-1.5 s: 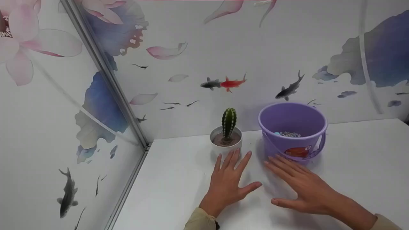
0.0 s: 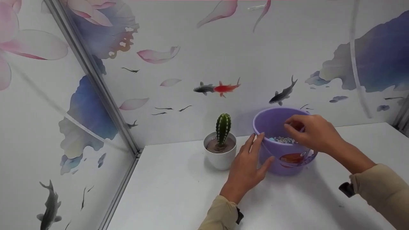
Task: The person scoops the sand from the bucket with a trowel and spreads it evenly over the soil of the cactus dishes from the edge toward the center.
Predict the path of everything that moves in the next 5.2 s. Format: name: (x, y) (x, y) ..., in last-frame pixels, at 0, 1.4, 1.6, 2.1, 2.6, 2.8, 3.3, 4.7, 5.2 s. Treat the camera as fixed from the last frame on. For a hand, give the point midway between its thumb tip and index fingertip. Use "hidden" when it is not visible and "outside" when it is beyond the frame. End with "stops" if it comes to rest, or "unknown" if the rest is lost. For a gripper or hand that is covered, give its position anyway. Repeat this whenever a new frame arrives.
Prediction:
light blue trowel: hidden hidden hidden hidden (296, 138) (296, 139) (294, 139) (287, 139) (284, 139)
right hand: (287, 129) (271, 138) (272, 141) (287, 144) (303, 133) (302, 131) (302, 134) (293, 142) (288, 141)

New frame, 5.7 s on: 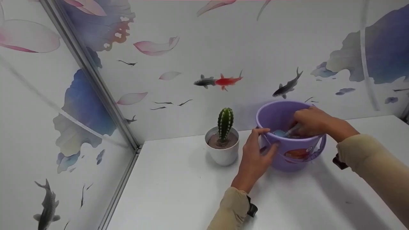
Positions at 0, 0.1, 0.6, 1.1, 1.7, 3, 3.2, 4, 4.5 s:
light blue trowel: (286, 134) (286, 134) (287, 132) (291, 127) (294, 124) (292, 120) (290, 119) (275, 119) (266, 122)
left hand: (276, 137) (276, 137) (276, 137) (276, 137) (275, 138) (254, 145) (247, 148) (223, 144) (222, 141)
right hand: (292, 134) (292, 134) (294, 131) (300, 128) (304, 124) (303, 122) (301, 121) (287, 120) (277, 123)

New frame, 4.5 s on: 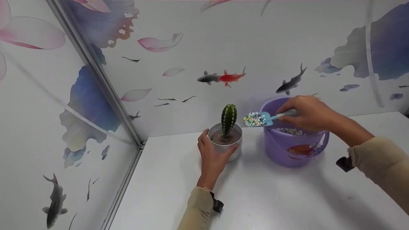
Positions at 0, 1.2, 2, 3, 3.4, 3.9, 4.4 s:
light blue trowel: (269, 118) (259, 121) (257, 121) stops
right hand: (280, 119) (268, 122) (265, 122) stops

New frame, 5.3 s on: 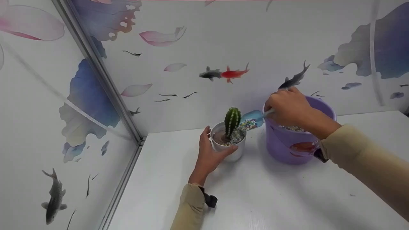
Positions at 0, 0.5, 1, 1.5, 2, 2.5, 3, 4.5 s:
right hand: (269, 117) (268, 117) (269, 116) (268, 115) (268, 115) (267, 113) (267, 111) (269, 108)

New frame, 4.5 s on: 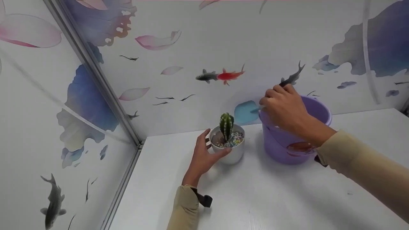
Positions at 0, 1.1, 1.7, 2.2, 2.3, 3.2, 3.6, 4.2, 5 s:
light blue trowel: (252, 111) (292, 108) (294, 115) (298, 121) (298, 122) (292, 128) (292, 128) (290, 127) (289, 123)
left hand: (222, 138) (241, 123) (276, 131) stops
right hand: (265, 109) (305, 108) (306, 112) (306, 113) (306, 114) (304, 126) (304, 126) (298, 129) (299, 122)

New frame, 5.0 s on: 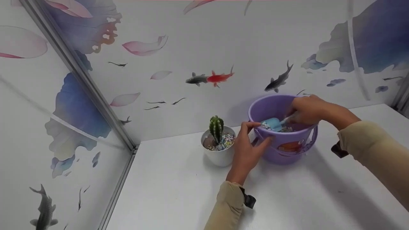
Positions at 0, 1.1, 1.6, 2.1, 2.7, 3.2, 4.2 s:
light blue trowel: (279, 123) (284, 116) (284, 113) (281, 110) (271, 111) (261, 113) (253, 114)
left hand: (268, 131) (268, 131) (268, 132) (262, 139) (232, 157) (215, 146) (219, 142)
right hand: (288, 122) (296, 117) (296, 114) (293, 111) (282, 111) (273, 114) (262, 114)

